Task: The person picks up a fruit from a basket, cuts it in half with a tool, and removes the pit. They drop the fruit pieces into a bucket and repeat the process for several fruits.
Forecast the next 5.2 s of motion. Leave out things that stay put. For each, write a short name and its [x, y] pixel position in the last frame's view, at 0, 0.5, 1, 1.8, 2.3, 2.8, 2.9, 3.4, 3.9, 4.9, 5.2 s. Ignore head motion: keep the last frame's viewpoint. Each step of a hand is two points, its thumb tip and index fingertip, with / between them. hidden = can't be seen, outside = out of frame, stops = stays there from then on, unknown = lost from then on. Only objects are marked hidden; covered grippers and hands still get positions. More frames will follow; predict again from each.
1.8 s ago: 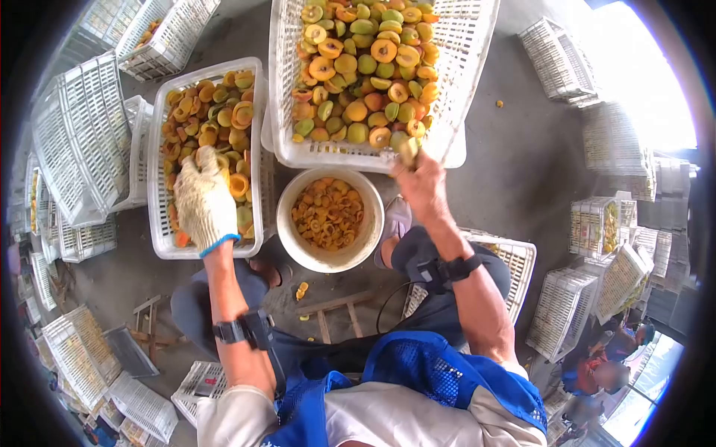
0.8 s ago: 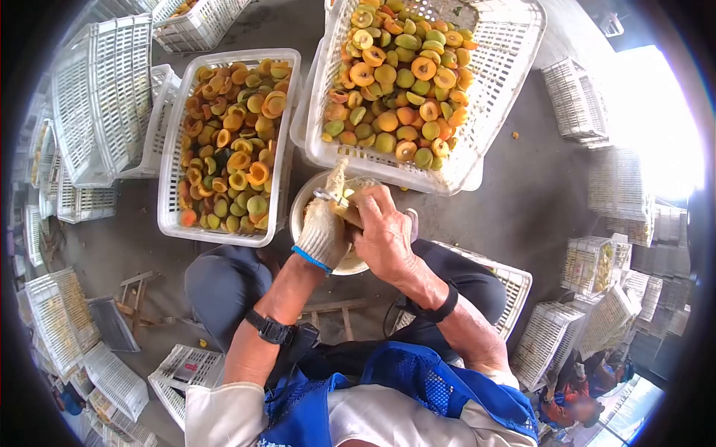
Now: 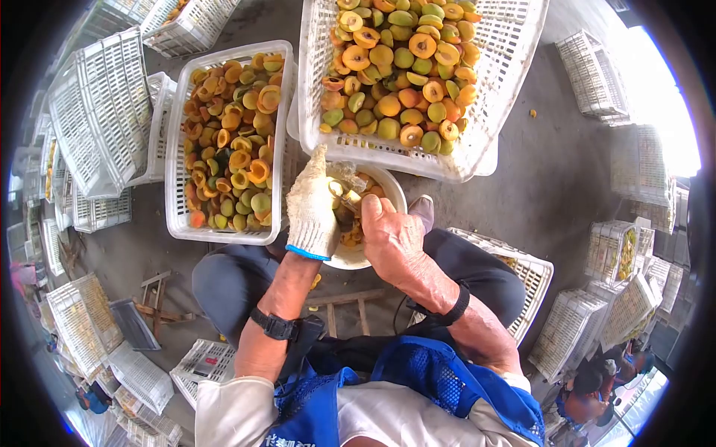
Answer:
wooden-handled pitting tool: [351, 201] [355, 220] [356, 205] [359, 215] [456, 97] [437, 93] [405, 126] [363, 190] [346, 197] [344, 204] [355, 233]
yellow-green fruit half: [335, 192] [340, 203] [346, 194] [310, 189] hidden hidden hidden hidden hidden hidden hidden
yellow-green fruit half: hidden hidden hidden hidden hidden hidden [395, 139] [318, 191] [334, 189] [332, 178] [341, 221]
left hand: [323, 168]/[328, 155] [343, 190]/[351, 161] [342, 191]/[346, 161] [301, 172]/[308, 153] [256, 135]/[252, 135] [315, 163]/[330, 163] [339, 178]/[347, 173] [297, 152]/[323, 156] [323, 180]/[329, 179] [324, 186]/[327, 162] [337, 211]/[342, 174]
right hand: [368, 224]/[373, 212] [367, 241]/[377, 233] [370, 230]/[378, 217] [382, 228]/[383, 220] [441, 115]/[454, 110] [424, 110]/[438, 108] [394, 150]/[408, 144] [362, 212]/[374, 196] [365, 221]/[368, 210] [352, 236]/[354, 224] [372, 264]/[377, 243]

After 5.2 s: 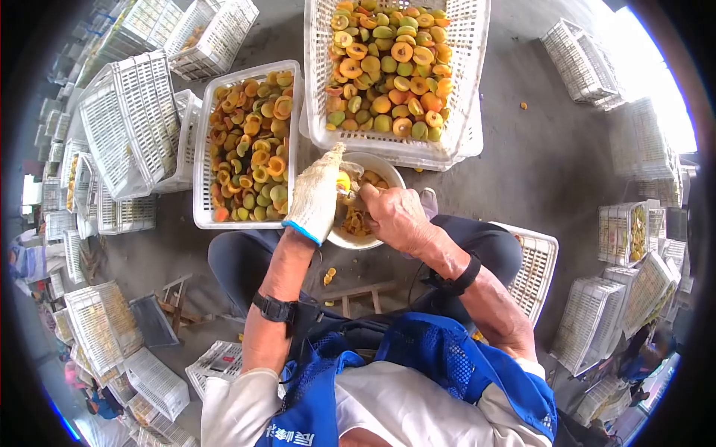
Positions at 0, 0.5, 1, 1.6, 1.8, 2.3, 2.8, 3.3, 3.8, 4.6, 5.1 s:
wooden-handled pitting tool: [354, 192] [344, 216] [388, 178] [415, 95] [401, 117] [367, 206] [340, 225] [347, 236] [355, 224] [353, 238] [355, 238]
yellow-green fruit half: [341, 181] [324, 185] hidden hidden hidden hidden hidden hidden hidden hidden hidden
yellow fruit half: hidden hidden hidden hidden [387, 127] [323, 219] [326, 220] [337, 224] [344, 217] [350, 215] hidden
left hand: [337, 172]/[340, 146] [328, 173]/[330, 160] [275, 137]/[269, 138] [316, 146]/[328, 159] [324, 147]/[343, 158] [311, 189]/[338, 184] [312, 196]/[320, 182] [340, 223]/[342, 190] [344, 214]/[347, 185] [348, 191]/[354, 187] [292, 158]/[286, 151]
right hand: [370, 219]/[372, 200] [359, 237]/[367, 223] [377, 194]/[389, 188] [410, 114]/[421, 107] [395, 136]/[403, 134] [366, 231]/[377, 219] [358, 244]/[363, 237] [366, 253]/[370, 244] [376, 244]/[377, 236] [363, 261]/[365, 247] [358, 262]/[366, 253]

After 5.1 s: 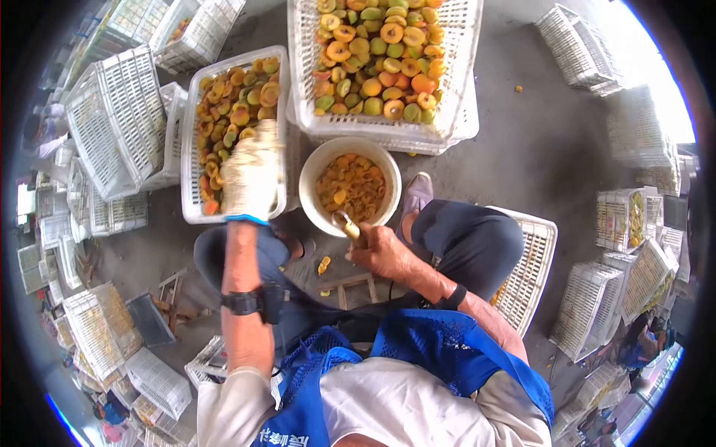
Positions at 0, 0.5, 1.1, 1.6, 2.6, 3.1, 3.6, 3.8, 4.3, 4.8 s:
wooden-handled pitting tool: [347, 226] [392, 75] [383, 70] [332, 172] [339, 213] [338, 209] [382, 155] [407, 90] [400, 95] [347, 161]
orange fruit half: [393, 110] [393, 110] [393, 110] [393, 110] [393, 110] [393, 110] [393, 110] [393, 110] [390, 113] [327, 188]
left hand: [277, 145]/[272, 137] [283, 141]/[279, 130] [300, 138]/[319, 148] [309, 166]/[340, 170] [320, 185]/[320, 167] [311, 160]/[325, 161] [256, 128]/[244, 128] [225, 110]/[220, 126] [308, 133]/[321, 147] [309, 160]/[333, 153]
right hand: [350, 251]/[359, 241] [391, 91]/[399, 84] [367, 89]/[374, 91] [329, 195]/[338, 183] [358, 234]/[360, 226] [353, 231]/[356, 217] [371, 173]/[385, 165] [400, 106]/[411, 103] [386, 114]/[401, 102] [341, 185]/[359, 175]

